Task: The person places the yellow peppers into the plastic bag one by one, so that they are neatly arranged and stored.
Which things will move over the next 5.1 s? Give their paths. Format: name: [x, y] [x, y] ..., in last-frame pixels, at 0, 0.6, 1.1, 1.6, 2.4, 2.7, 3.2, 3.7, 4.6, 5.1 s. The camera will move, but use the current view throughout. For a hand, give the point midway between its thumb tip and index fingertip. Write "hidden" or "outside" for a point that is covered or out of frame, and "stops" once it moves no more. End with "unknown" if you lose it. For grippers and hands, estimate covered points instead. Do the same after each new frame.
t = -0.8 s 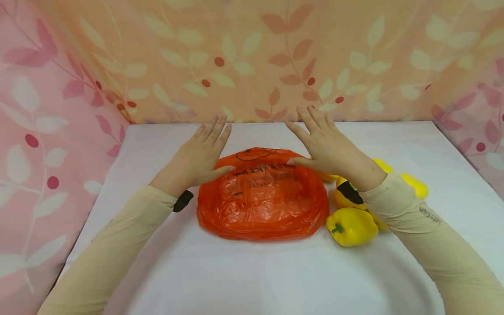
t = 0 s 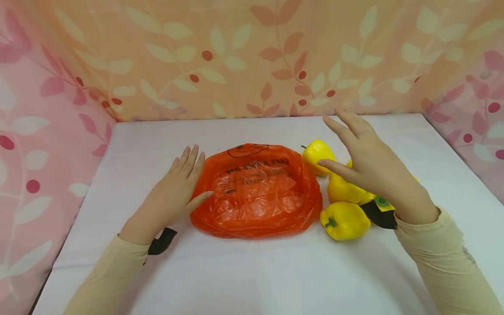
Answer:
yellow bell pepper: [345, 221] [345, 221] [345, 221] [342, 220] [333, 227] [327, 225] [312, 209] [285, 193] [250, 174] [240, 168]
left hand: [206, 174] [202, 194] [203, 195] [204, 199] [203, 195] [204, 189] unknown
right hand: [324, 144] [359, 200] [346, 226] [341, 224] [339, 230] [335, 228] [321, 212] [294, 194] [259, 172] [247, 165]

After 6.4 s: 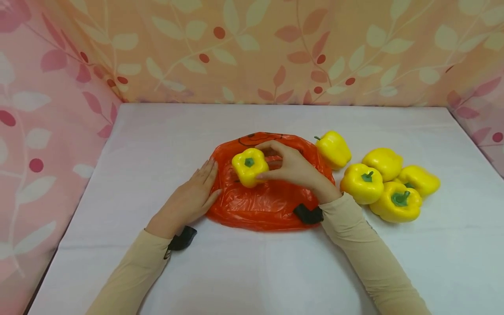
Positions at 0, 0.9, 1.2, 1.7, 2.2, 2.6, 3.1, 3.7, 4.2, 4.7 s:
yellow bell pepper: [250, 167] [241, 157] [236, 160] stops
right hand: [256, 163] [247, 155] [244, 159] [245, 157] [244, 159] [244, 158] [254, 151] [283, 163] [325, 170] [350, 169]

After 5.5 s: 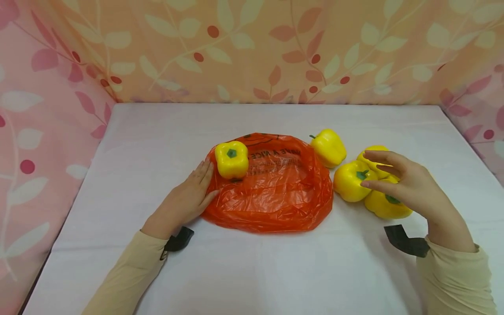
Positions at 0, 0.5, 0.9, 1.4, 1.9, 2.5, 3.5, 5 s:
yellow bell pepper: [354, 181] [354, 181] [354, 181] [355, 181] [356, 179] [360, 172] [353, 166] [291, 160]
right hand: [364, 168] [364, 173] [362, 176] [361, 178] [362, 176] [369, 169] [366, 163] [300, 156]

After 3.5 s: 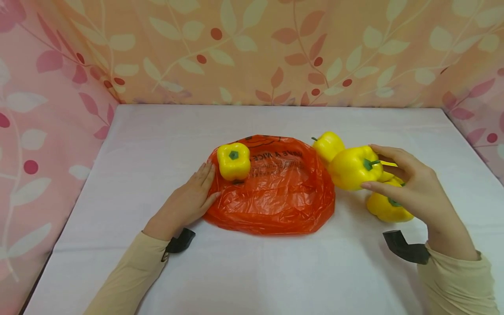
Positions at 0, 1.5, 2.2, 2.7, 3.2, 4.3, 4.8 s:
yellow bell pepper: [355, 168] [294, 161] [277, 160] [270, 162] [268, 161] [264, 159] [264, 157]
right hand: [368, 166] [302, 158] [279, 156] [271, 158] stops

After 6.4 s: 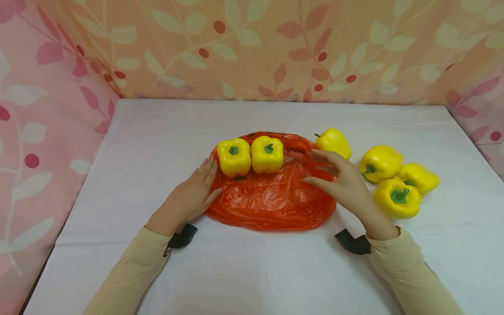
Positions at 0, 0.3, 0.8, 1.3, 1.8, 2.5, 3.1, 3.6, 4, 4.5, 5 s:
yellow bell pepper: [397, 199] [397, 199] [397, 199] [397, 199] [397, 199] [397, 199] [397, 199] [396, 199] [395, 199] [383, 200] [373, 202]
right hand: [308, 165] [324, 172] [350, 183] [375, 187] [399, 185] [416, 182] [407, 185] [402, 187] [400, 188] [387, 190] [374, 192]

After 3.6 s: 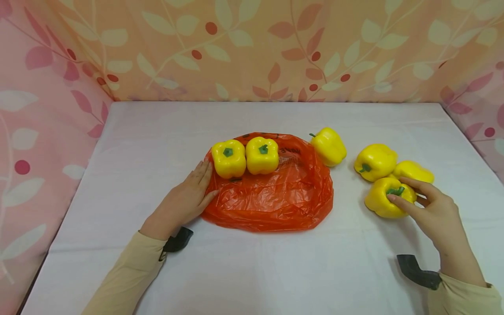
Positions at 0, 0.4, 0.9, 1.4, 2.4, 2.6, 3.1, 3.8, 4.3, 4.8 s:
yellow bell pepper: [390, 198] [388, 198] [376, 199] [365, 201] [362, 201] [361, 201] [360, 201] [361, 196] [327, 185] [274, 188]
right hand: [398, 186] [396, 186] [383, 188] [370, 191] [362, 200] [361, 200] [360, 201] [363, 194] [332, 184] [276, 186]

